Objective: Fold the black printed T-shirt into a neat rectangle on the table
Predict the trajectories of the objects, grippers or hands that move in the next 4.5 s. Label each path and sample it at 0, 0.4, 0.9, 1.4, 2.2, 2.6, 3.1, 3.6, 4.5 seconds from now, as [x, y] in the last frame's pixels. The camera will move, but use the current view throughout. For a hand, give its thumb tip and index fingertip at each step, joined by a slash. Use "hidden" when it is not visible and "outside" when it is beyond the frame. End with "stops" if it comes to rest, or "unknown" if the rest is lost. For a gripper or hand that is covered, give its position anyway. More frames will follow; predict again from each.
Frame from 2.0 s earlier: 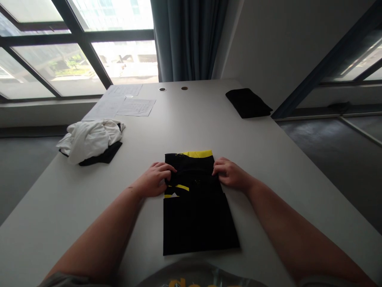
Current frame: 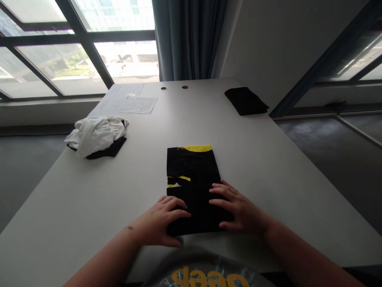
black printed T-shirt: [196, 188] [196, 189] [198, 188] [197, 169] stops
left hand: [179, 246]/[189, 216] [167, 222]/[181, 219] [168, 208]/[178, 209] [172, 164]/[174, 164] [174, 157]/[171, 149] [174, 151]/[173, 153] [174, 149]/[173, 149] [176, 147]/[174, 148] [188, 160]/[188, 149]
right hand: [220, 224]/[210, 204] [233, 212]/[215, 204] [229, 197]/[218, 198] [220, 162]/[219, 167] [215, 161]/[212, 152] [212, 149]/[212, 151] [211, 148]/[210, 150] [213, 149]/[213, 150] [199, 157]/[201, 146]

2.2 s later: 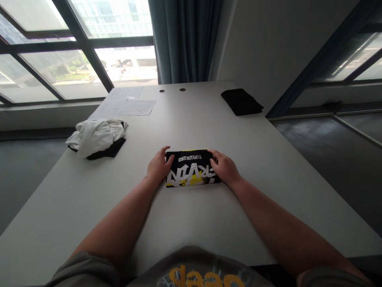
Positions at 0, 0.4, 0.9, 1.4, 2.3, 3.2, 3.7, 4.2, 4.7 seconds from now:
left hand: [172, 156]/[168, 149] [172, 151]/[171, 153] [172, 149]/[171, 149] [173, 146]/[172, 148] [186, 159]/[185, 148] [169, 154]/[167, 153] [171, 169]/[165, 177] [170, 168]/[165, 177] [181, 166]/[176, 171]
right hand: [212, 159]/[208, 151] [208, 148]/[208, 151] [208, 148]/[207, 149] [209, 148]/[209, 149] [196, 156]/[198, 146] [211, 153]/[214, 155] [212, 163]/[218, 171] [214, 163]/[219, 169] [212, 156]/[215, 163]

